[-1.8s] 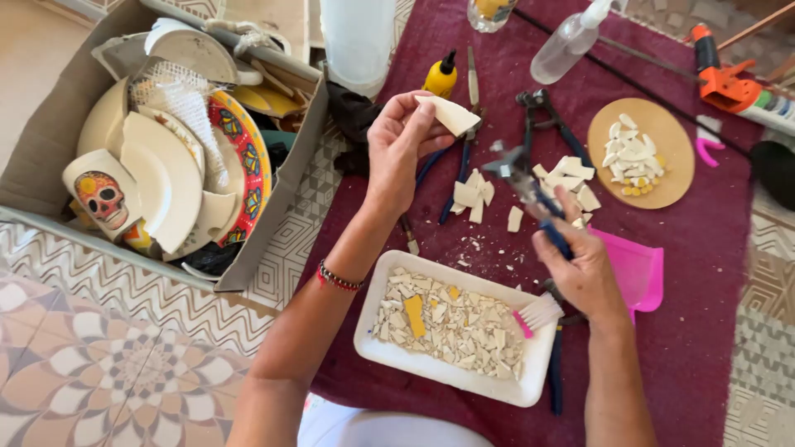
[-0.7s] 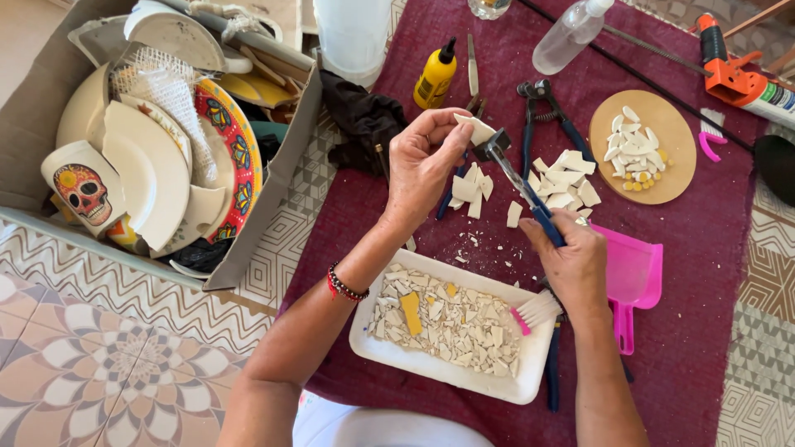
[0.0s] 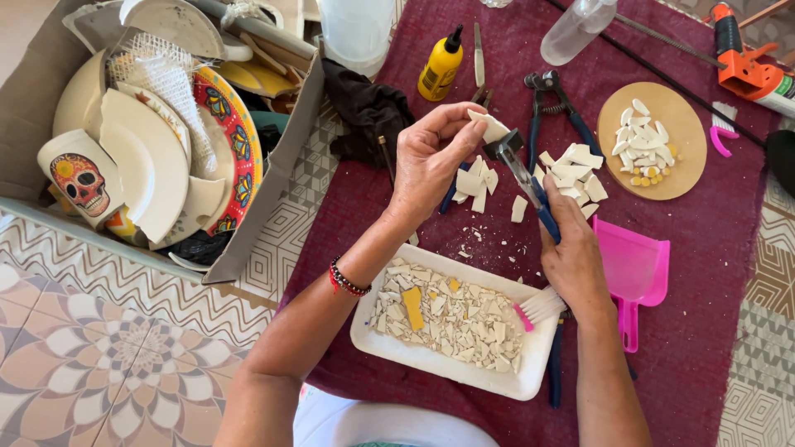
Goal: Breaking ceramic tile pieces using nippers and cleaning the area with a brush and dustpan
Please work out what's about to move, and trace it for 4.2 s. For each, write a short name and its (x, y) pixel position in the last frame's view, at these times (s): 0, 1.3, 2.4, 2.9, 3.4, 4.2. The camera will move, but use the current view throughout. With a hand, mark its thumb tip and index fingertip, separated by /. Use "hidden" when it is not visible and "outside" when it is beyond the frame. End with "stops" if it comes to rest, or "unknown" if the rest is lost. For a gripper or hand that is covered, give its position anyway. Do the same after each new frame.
blue-handled running pliers: (528, 184) (519, 186) (552, 197) (547, 196) (529, 99) (529, 132)
pointed white ceramic shard: (489, 125) (479, 126) (478, 128) (433, 95) (486, 140) (489, 185)
left hand: (485, 124)/(486, 109) (477, 118)/(475, 108) (478, 114)/(470, 109) (413, 78)/(409, 75) (476, 123)/(475, 119) (491, 171)/(491, 162)
right hand: (544, 222)/(545, 177) (524, 220)/(529, 205) (540, 230)/(545, 199) (535, 234)/(547, 193) (504, 131)/(529, 104) (536, 387)/(604, 327)

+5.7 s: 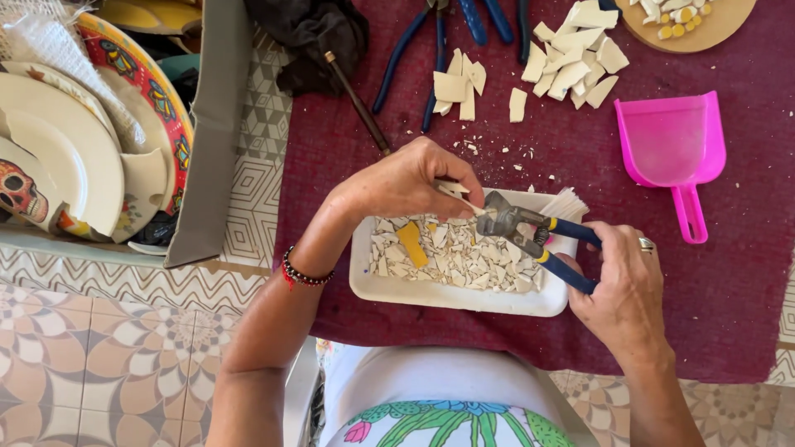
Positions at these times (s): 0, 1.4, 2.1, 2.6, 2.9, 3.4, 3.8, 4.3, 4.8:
tile nippers with navy and yellow handles: (528, 231) (543, 246) (575, 226) (560, 226) (538, 228) (531, 230) (523, 241) (558, 238) (565, 219)
pointed white ceramic shard: (460, 196) (562, 47) (514, 120) (488, 172) (483, 199) (510, 138) (533, 87) (561, 24) (556, 20)
squarish white ceramic shard: (450, 87) (450, 87) (450, 87) (450, 87) (450, 87) (450, 87) (450, 87) (457, 96) (465, 105)
left hand: (473, 216)/(481, 210) (563, 67)/outside (516, 95)/(532, 82) (490, 177)/(505, 173) (483, 203)/(496, 196) (484, 205)/(494, 202) (472, 195)/(489, 201) (532, 24)/(566, 20) (459, 88)/(461, 86)
right hand: (560, 255)/(590, 228) (568, 261)/(600, 247) (588, 259)/(614, 234) (581, 263)/(605, 235) (570, 265)/(592, 233) (561, 265)/(586, 240) (560, 264)/(588, 248) (586, 266)/(617, 247) (588, 259)/(614, 230)

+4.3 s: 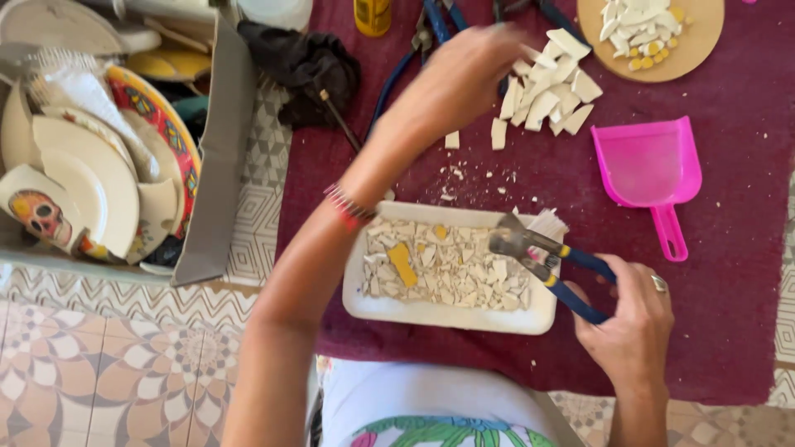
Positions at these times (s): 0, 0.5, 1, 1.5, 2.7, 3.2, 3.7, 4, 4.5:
tile nippers with navy and yellow handles: (538, 253) (548, 235) (566, 199) (531, 182) (572, 188) stops
brown pen-style glass cutter: (348, 132) (348, 132) (348, 132) (348, 132) (348, 132) (380, 121) (351, 119) (323, 93) (337, 119)
squarish white ceramic shard: (437, 123) (443, 132) (450, 141) (459, 147) (322, 175) (310, 174) stops
left hand: (506, 59)/(536, 55) (444, 116)/(446, 115) (457, 157)/(455, 133) (469, 159)/(464, 133) (345, 189)/(317, 166) (345, 190)/(288, 143) (345, 187)/(296, 149) (350, 186)/(304, 154) (330, 189)/(307, 170)
right hand: (570, 281)/(598, 261) (573, 274)/(595, 246) (558, 238)/(590, 194) (522, 232)/(562, 181) (372, 174)/(375, 150) (359, 128)/(370, 122) (314, 119)/(343, 145) (315, 79)/(339, 142) (311, 104)/(302, 110)

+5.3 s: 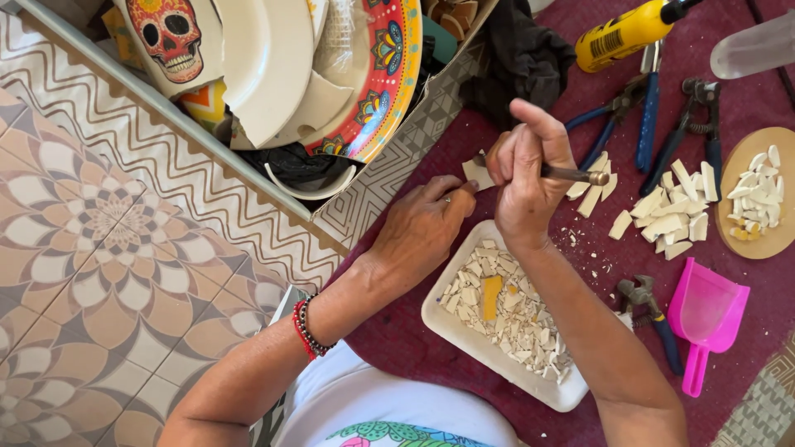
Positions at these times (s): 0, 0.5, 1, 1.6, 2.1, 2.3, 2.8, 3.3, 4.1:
blue-handled running pliers: (651, 89) (651, 89) (651, 89) (651, 89) (651, 89) (651, 89) (651, 89) (651, 89) (651, 67)
brown pen-style glass cutter: (544, 170) (561, 166) (539, 173) (526, 183) (522, 197) (531, 201) (611, 171) (653, 205) (653, 205)
squarish white ceramic shard: (478, 173) (481, 171) (479, 172) (475, 170) (474, 166) (476, 166) (490, 169) (496, 176) (634, 114)
left hand: (455, 205)/(461, 211) (453, 207)/(465, 209) (453, 207)/(463, 210) (453, 205)/(458, 210) (460, 206)/(467, 198) (458, 204)/(466, 196) (479, 185)/(478, 154) (483, 194)/(499, 169) (627, 108)/(624, 91)
right hand: (529, 132)/(512, 110) (603, 137)/(543, 177) (562, 138)/(515, 181) (534, 142)/(499, 182) (542, 154)/(501, 196) (550, 158)/(514, 203) (545, 159)/(561, 163) (539, 209)/(569, 176) (641, 107)/(640, 119)

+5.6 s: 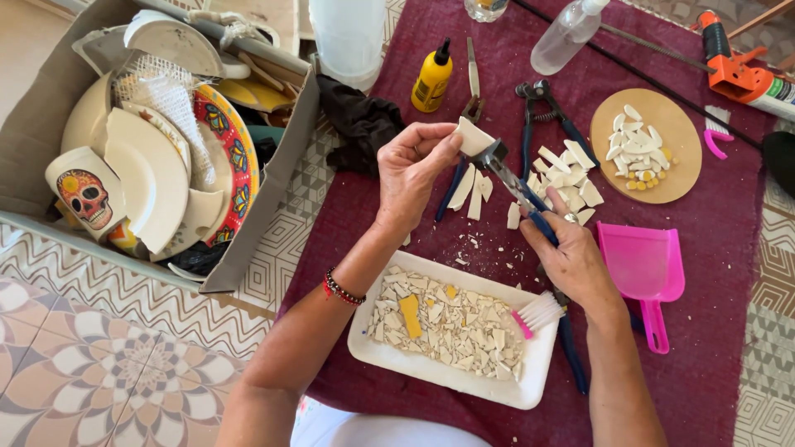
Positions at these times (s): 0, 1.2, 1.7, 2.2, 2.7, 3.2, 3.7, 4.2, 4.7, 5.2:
blue-handled running pliers: (518, 192) (516, 191) (509, 201) (511, 200) (512, 196) (512, 200) (483, 212) stops
squarish white ceramic shard: (473, 138) (476, 142) (470, 148) (461, 146) (452, 145) (445, 143) (481, 160) (513, 212) (482, 173) (488, 174)
left hand: (458, 139)/(454, 126) (468, 150)/(464, 135) (474, 151)/(475, 141) (471, 150)/(474, 143) (463, 146)/(464, 140) (439, 127)/(440, 121) (474, 157)/(474, 147) (508, 211)/(514, 202) (488, 172)/(476, 171) (492, 186)/(494, 154)
right hand: (519, 223)/(522, 233) (527, 223)/(549, 205) (518, 231)/(536, 217) (528, 243)/(542, 227) (522, 224)/(552, 230) (531, 229)/(546, 233) (507, 224)/(513, 207) (510, 224)/(509, 220) (558, 212)/(560, 212) (580, 328)/(592, 288)

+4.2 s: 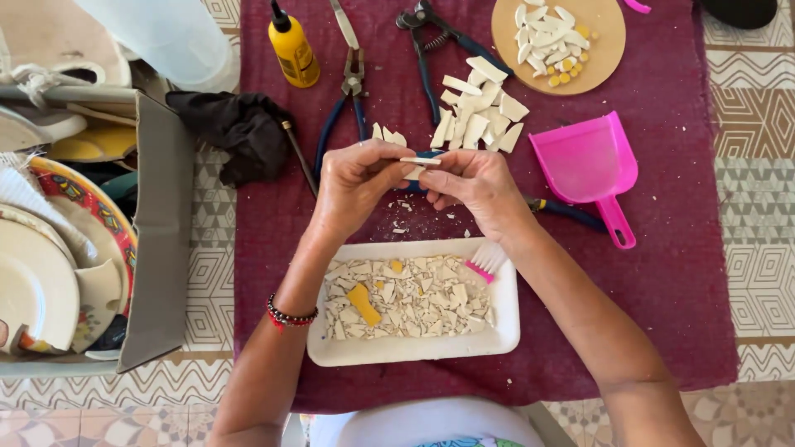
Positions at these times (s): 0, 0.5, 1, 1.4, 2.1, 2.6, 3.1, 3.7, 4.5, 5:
blue-handled running pliers: (420, 178) (420, 178) (420, 178) (420, 178) (420, 178) (405, 163) (494, 86) (463, 108) (471, 110) (456, 132)
squarish white ceramic shard: (419, 165) (359, 139) (377, 134) (366, 138) (428, 83) stops
left hand: (410, 166)/(412, 155) (365, 136)/(353, 139) (384, 146)/(376, 110) (375, 140)/(379, 133) (426, 120)/(430, 81) (349, 184)/(352, 157) (380, 164)/(382, 142) (354, 154)/(361, 148) (350, 145)/(351, 131) (386, 174)/(368, 125)
right hand: (423, 177)/(424, 173) (465, 147)/(469, 145) (532, 256)/(537, 209) (540, 299)/(578, 206) (548, 277)/(576, 208) (432, 204)/(420, 159) (500, 139)/(495, 125) (485, 146)/(480, 129) (488, 145)/(487, 125) (468, 161)/(470, 137)

